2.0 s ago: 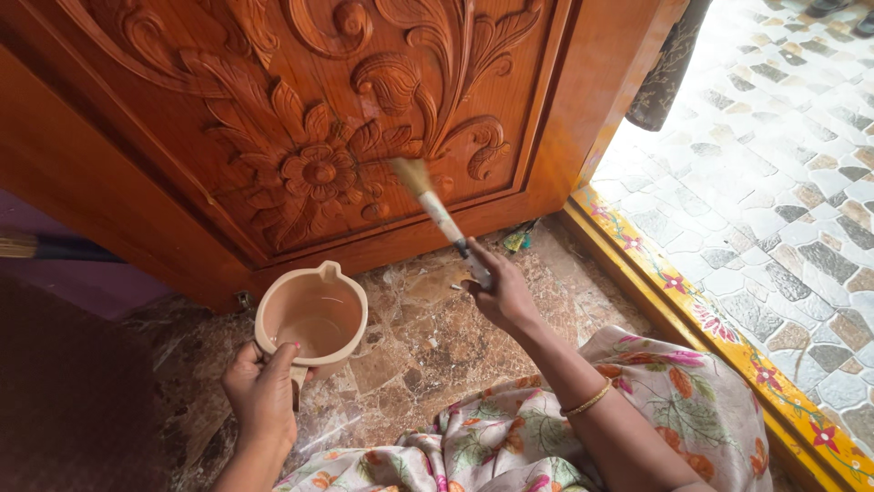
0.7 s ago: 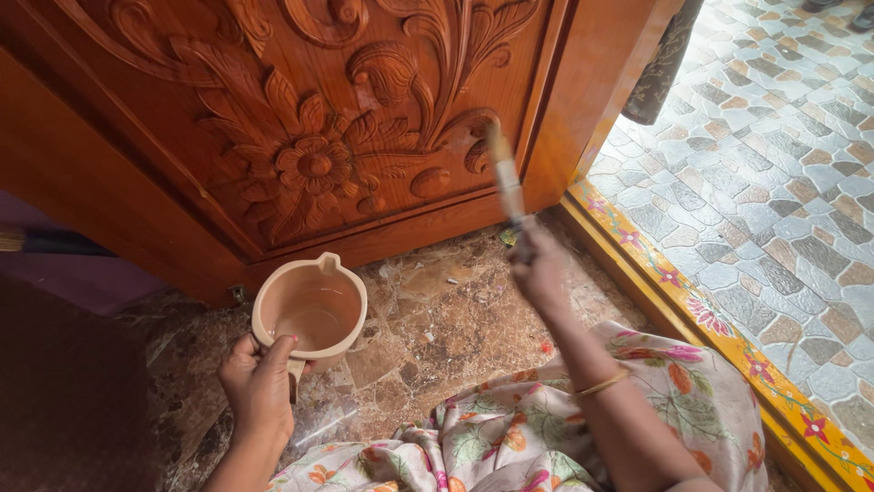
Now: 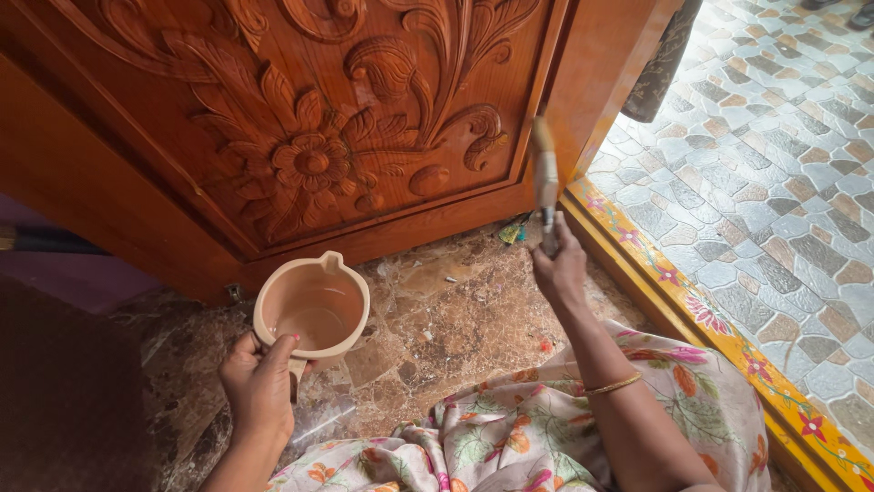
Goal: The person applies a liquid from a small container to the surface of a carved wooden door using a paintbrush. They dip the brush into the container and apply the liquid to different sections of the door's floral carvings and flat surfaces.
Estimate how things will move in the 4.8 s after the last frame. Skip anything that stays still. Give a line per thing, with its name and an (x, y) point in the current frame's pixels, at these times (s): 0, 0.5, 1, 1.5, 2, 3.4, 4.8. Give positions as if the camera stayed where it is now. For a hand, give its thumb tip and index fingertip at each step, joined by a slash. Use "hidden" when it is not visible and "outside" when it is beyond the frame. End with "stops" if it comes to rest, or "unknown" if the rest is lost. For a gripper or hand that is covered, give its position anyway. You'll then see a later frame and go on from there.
flat paintbrush: (546, 178) (480, 201) (476, 204) (562, 177) (486, 176) (544, 161) (527, 212)
right hand: (531, 247)/(562, 212) (495, 258)/(496, 229) (496, 275)/(502, 229) (545, 239)/(569, 206) (501, 248)/(504, 212) (546, 216)/(550, 189) (537, 251)/(535, 233)

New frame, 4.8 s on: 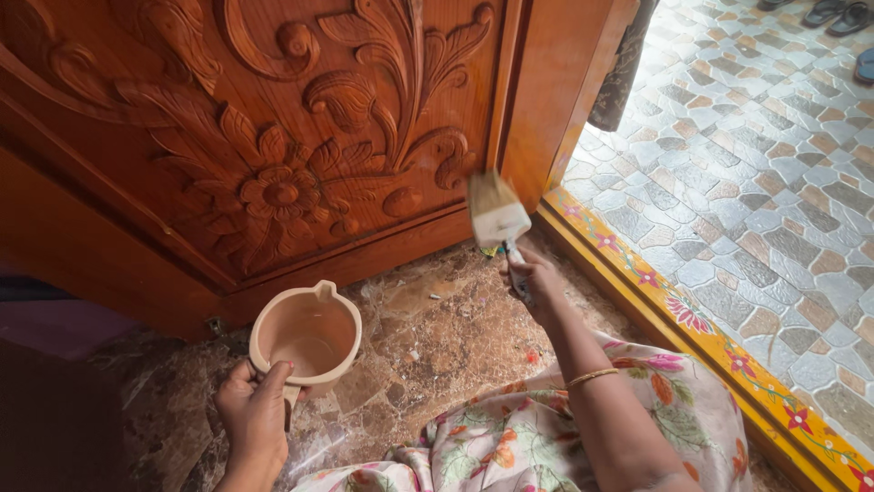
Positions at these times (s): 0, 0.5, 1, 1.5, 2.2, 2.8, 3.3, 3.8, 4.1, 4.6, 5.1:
flat paintbrush: (501, 225) (529, 122) (502, 199) (502, 238) (407, 252) (400, 253) (488, 228) (436, 254) (481, 209) (443, 255) (477, 220)
left hand: (285, 363)/(286, 362) (277, 358)/(276, 357) (277, 360)/(275, 362) (271, 356)/(270, 356) (269, 362)/(270, 361) stops
right hand: (514, 262)/(512, 245) (538, 194)/(547, 162) (508, 257)/(519, 218) (503, 284)/(516, 252) (444, 278)/(433, 274) (435, 313)/(429, 276) (486, 275)/(507, 245) (466, 313)/(462, 277) (492, 282)/(498, 242) (473, 308)/(462, 272) (504, 275)/(491, 234)

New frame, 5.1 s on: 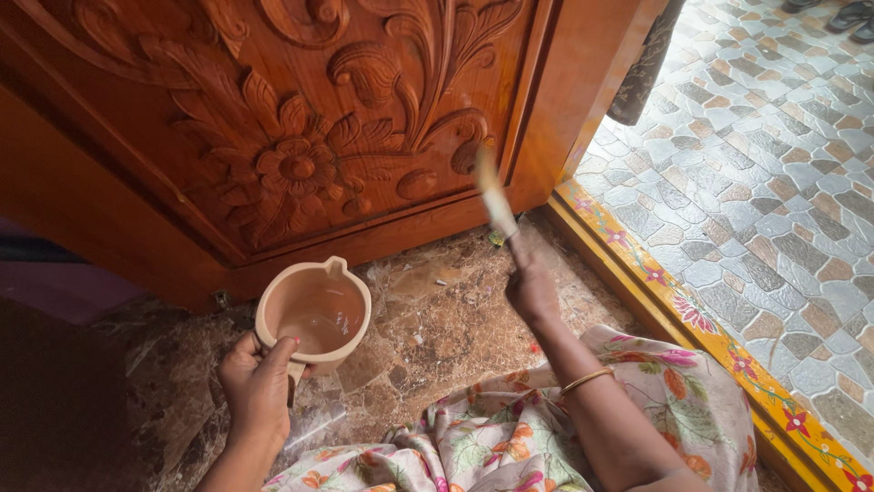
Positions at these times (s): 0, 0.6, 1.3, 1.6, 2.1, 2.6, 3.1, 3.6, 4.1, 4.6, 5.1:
beige plastic mug with spout: (313, 313) (317, 312) (313, 311) (310, 310) (312, 309) (311, 310) (311, 311) (312, 312) (301, 315) (253, 348) (214, 381)
flat paintbrush: (497, 208) (532, 180) (482, 217) (489, 206) (495, 207) (533, 175) (499, 191) (430, 230) (498, 216) (341, 275) (439, 219)
left hand: (291, 338)/(291, 336) (296, 336)/(296, 335) (290, 335)/(290, 333) (287, 335)/(288, 334) (290, 334)/(289, 335) (291, 334)/(290, 333) (289, 335)/(288, 334) (291, 335)/(290, 331) (280, 342)/(280, 340) (231, 379)/(231, 371) (191, 414)/(190, 411)
right hand: (520, 265)/(511, 223) (536, 250)/(550, 209) (493, 280)/(498, 241) (510, 272)/(507, 246) (521, 266)/(514, 224) (529, 252)/(547, 210) (504, 252)/(503, 221) (452, 282)/(460, 263) (492, 277)/(510, 245) (373, 320)/(366, 291) (470, 230)/(459, 229)

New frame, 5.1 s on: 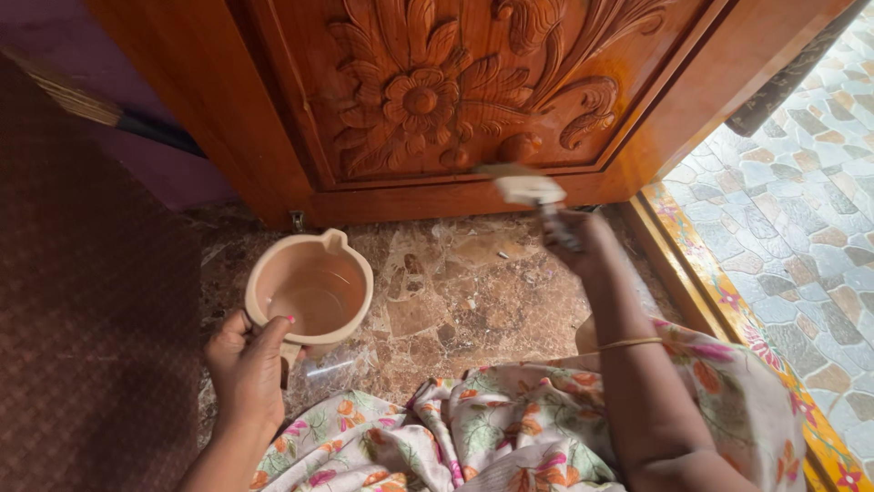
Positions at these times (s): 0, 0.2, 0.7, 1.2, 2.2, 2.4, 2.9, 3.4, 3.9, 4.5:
beige plastic mug with spout: (309, 290) (303, 287) (282, 290) (276, 286) (281, 278) (272, 286) (274, 290) (284, 279) (293, 283) (335, 269)
flat paintbrush: (530, 191) (601, 183) (421, 203) (379, 200) (480, 201) (357, 215) (347, 220) (362, 243) (403, 222) (553, 213)
left hand: (285, 315)/(284, 312) (278, 314)/(278, 312) (258, 321)/(258, 317) (255, 319)/(250, 319) (261, 310)/(258, 306) (254, 316)/(249, 314) (252, 318)/(248, 318) (263, 308)/(260, 311) (272, 311)/(269, 307) (312, 290)/(311, 287)
right hand: (560, 210)/(547, 206) (600, 200)/(594, 199) (411, 227)/(404, 223) (412, 219)/(402, 215) (481, 223)/(470, 222) (363, 250)/(360, 230) (383, 283)/(368, 242) (387, 295)/(375, 258) (423, 249)/(416, 235) (568, 240)/(564, 230)

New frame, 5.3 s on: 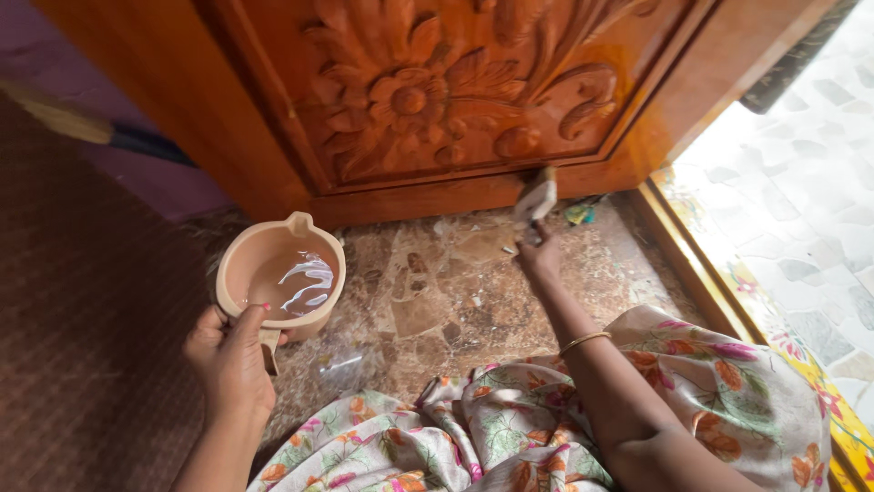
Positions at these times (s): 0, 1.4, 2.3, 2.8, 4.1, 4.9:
beige plastic mug with spout: (281, 277) (193, 315) (217, 301) (239, 293) (223, 305) (249, 302)
flat paintbrush: (537, 204) (261, 233) (362, 239) (391, 224) (341, 243) (464, 232)
left hand: (263, 304)/(259, 302) (175, 355)/(169, 351) (200, 337)/(193, 335) (221, 325)/(215, 326) (202, 343)/(200, 337) (229, 335)/(223, 336)
right hand: (520, 240)/(536, 219) (314, 278)/(287, 250) (396, 283)/(382, 254) (419, 269)/(417, 241) (376, 279)/(369, 257) (481, 271)/(483, 248)

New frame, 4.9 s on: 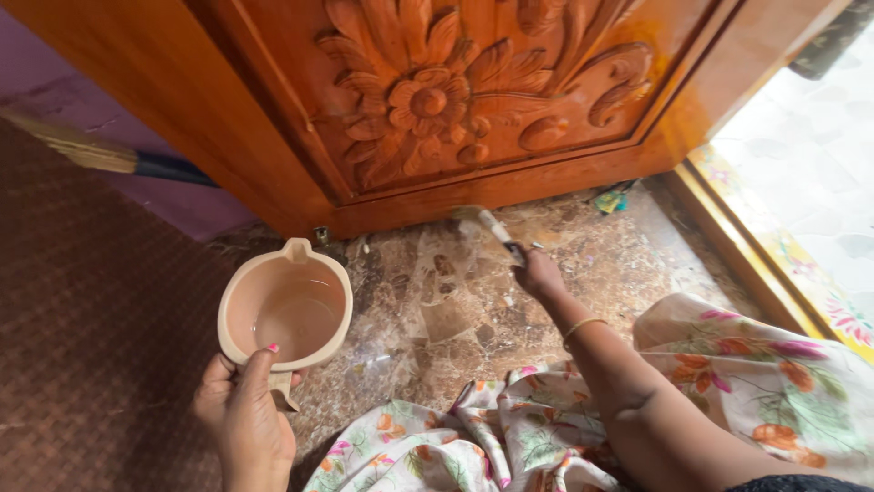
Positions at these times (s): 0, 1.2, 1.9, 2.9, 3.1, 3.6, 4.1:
beige plastic mug with spout: (285, 312) (279, 313) (358, 273) (387, 270) (387, 270) (398, 269) (419, 263)
flat paintbrush: (494, 228) (404, 249) (590, 202) (475, 245) (523, 218) (695, 193) (604, 210)
left hand: (268, 346)/(262, 347) (260, 346)/(256, 348) (337, 300)/(333, 295) (368, 291)/(366, 285) (367, 291)/(365, 284) (378, 288)/(377, 285) (399, 280)/(396, 277)
right hand: (514, 268)/(515, 244) (421, 298)/(421, 267) (599, 249)/(608, 226) (507, 296)/(498, 266) (543, 271)/(536, 243) (671, 238)/(697, 225) (617, 261)/(617, 234)

